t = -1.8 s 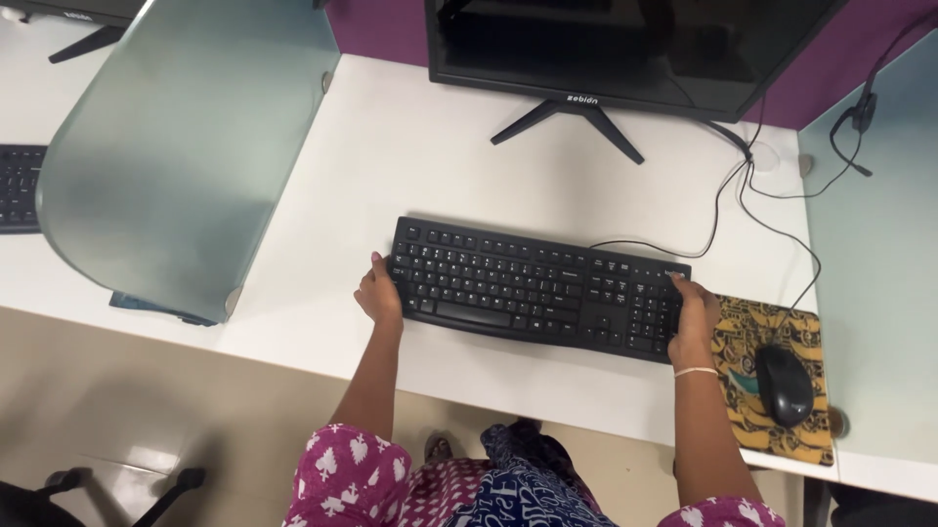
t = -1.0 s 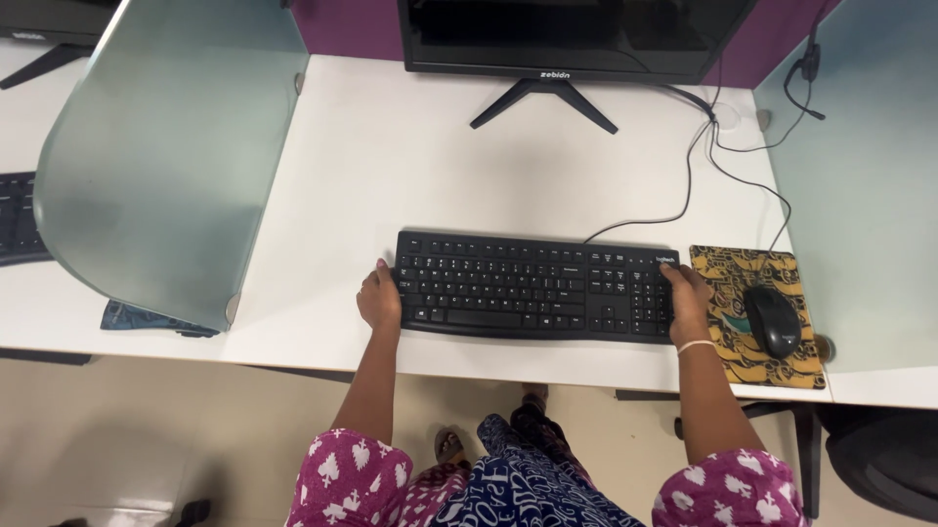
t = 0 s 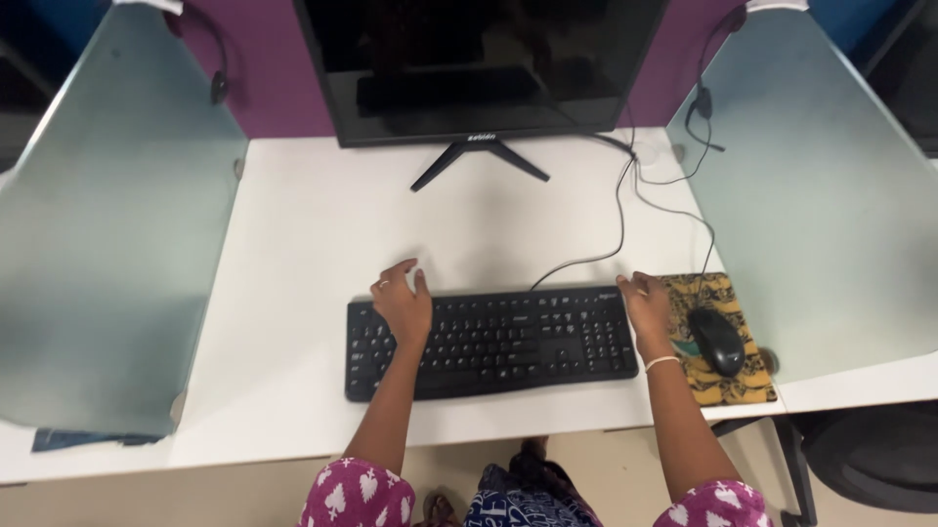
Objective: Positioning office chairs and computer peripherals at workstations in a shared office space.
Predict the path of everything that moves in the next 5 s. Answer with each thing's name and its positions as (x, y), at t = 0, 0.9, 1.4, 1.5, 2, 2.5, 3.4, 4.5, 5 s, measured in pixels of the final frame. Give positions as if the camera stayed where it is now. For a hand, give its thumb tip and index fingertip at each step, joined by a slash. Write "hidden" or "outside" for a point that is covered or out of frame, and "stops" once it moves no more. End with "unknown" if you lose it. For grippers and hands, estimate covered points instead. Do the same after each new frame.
black headset with white label: (718, 51) (744, 10) outside outside (727, 15) stops
black monitor with webcam: (481, 62) (481, 62) (481, 62) (481, 62) (481, 62) (481, 62) (481, 19) (492, 43) (492, 44)
left hand: (419, 275)/(413, 263) (504, 205)/(501, 195) (583, 183)/(585, 172) (576, 190)/(575, 180) (543, 192)/(543, 179) (433, 146)/(430, 127) (305, 62)/(290, 76) (314, 62)/(288, 72) (306, 65)/(279, 75)
right hand: (620, 278)/(635, 274) (731, 21)/(729, 28) outside outside/(734, 0) outside outside (677, 24)/(661, 20) (676, 29)/(681, 33) (677, 33)/(690, 37)

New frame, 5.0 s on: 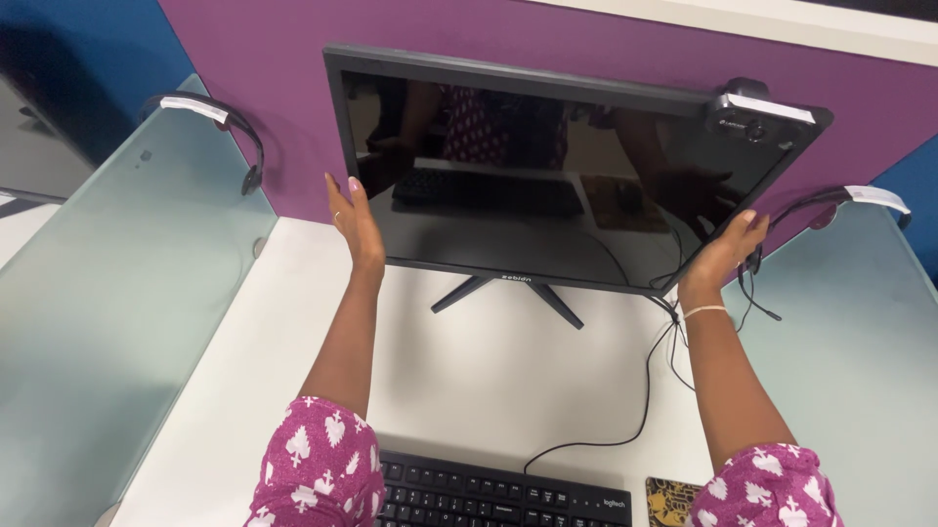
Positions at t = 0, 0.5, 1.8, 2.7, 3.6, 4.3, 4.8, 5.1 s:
left hand: (351, 176)/(325, 174) (405, 254)/(359, 244) (435, 474)/(391, 442) outside outside unknown
right hand: (753, 214)/(766, 213) (665, 258)/(711, 258) (504, 483)/(539, 440) outside outside outside outside outside

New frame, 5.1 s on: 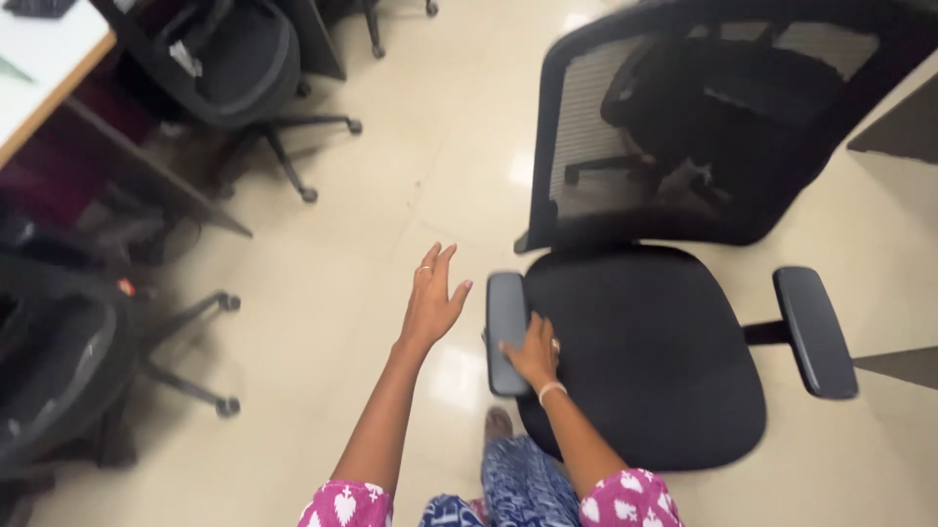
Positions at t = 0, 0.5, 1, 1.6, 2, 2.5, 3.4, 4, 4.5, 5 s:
black mesh-back office chair: (660, 263) (661, 277) (644, 263) (626, 281) (641, 291) (680, 326) (900, 499) outside outside outside
left hand: (466, 279)/(448, 241) (562, 120)/(547, 79) (566, 141)/(564, 102) (573, 139)/(598, 130) (684, 156)/(681, 157) (729, 244)/(709, 245) outside outside outside outside
right hand: (501, 335)/(532, 304) (531, 381)/(544, 387) (577, 426)/(583, 449) (597, 205)/(653, 199) (660, 331)/(705, 365) (754, 435)/(805, 508) outside outside outside outside

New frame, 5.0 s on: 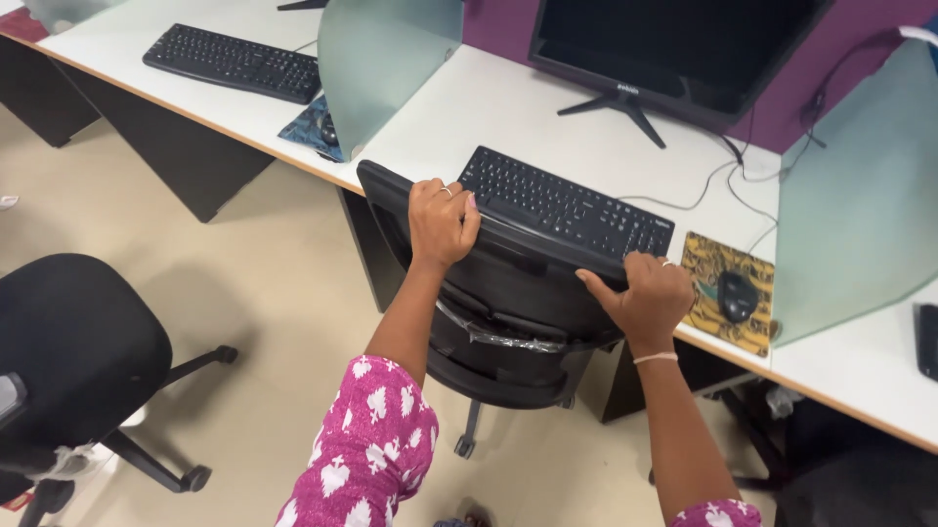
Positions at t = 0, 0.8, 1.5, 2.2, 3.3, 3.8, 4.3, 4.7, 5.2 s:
black mesh-back office chair: (506, 300) (503, 262) (410, 235) (231, 98) stops
blue patterned mouse pad: (317, 127) (317, 127) (317, 127) (317, 127) (415, 180) (424, 187) (413, 156) (415, 143) (352, 149)
black wired mouse: (330, 130) (330, 130) (330, 130) (330, 130) (420, 176) (414, 167) (393, 110) (374, 61) (367, 47)
left hand: (473, 197)/(469, 204) (469, 166)/(467, 171) (461, 189)/(456, 160) (314, 113)/(313, 108) (396, 206)/(384, 184) (404, 200)/(425, 192) (416, 155)/(427, 154) (415, 179)/(421, 183) (391, 131)/(398, 141)
right hand: (578, 268)/(635, 287) (573, 237)/(624, 257) (510, 167)/(510, 203) (334, 115)/(342, 123) (414, 191)/(436, 165) (407, 180)/(438, 159) (390, 131)/(414, 104) (376, 83)/(397, 55) (369, 72)/(399, 36)

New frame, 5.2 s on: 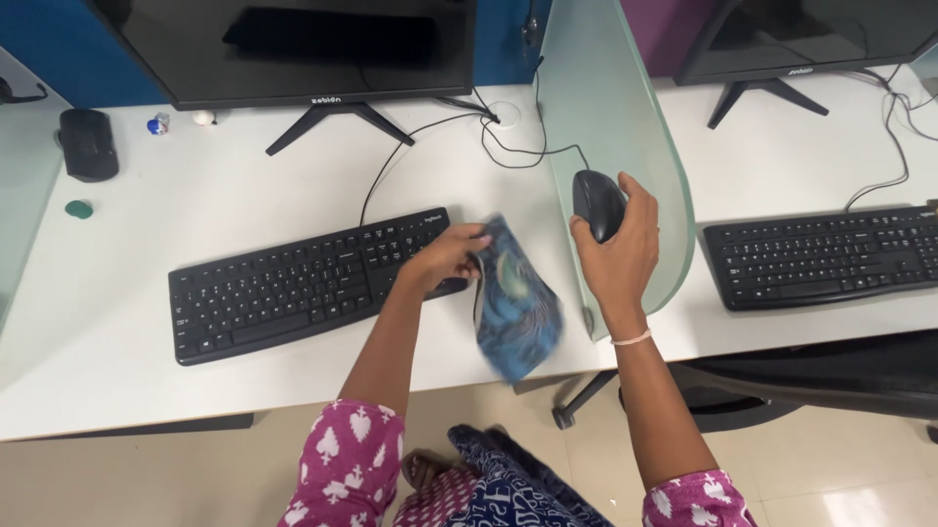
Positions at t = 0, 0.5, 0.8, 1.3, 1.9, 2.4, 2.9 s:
blue patterned mouse pad: (513, 300) (521, 301) (517, 309) (521, 306) (549, 305) stops
black wired mouse: (598, 203) (577, 222) (539, 269) (533, 284) (563, 288) stops
black Logitech keyboard: (317, 285) (317, 285) (317, 285) (317, 285) (317, 285) (324, 281) (262, 271)
left hand: (493, 251)/(497, 256) (480, 302)/(463, 293) (486, 310)/(472, 316) (474, 306)/(469, 303) (344, 291)/(347, 288) (219, 293)/(226, 297) (199, 260)/(215, 271)
right hand: (576, 223)/(624, 177) (560, 239)/(595, 195) (527, 288)/(550, 249) (524, 302)/(548, 264) (462, 268)/(478, 240) (479, 243)/(516, 238) (473, 250)/(494, 261)

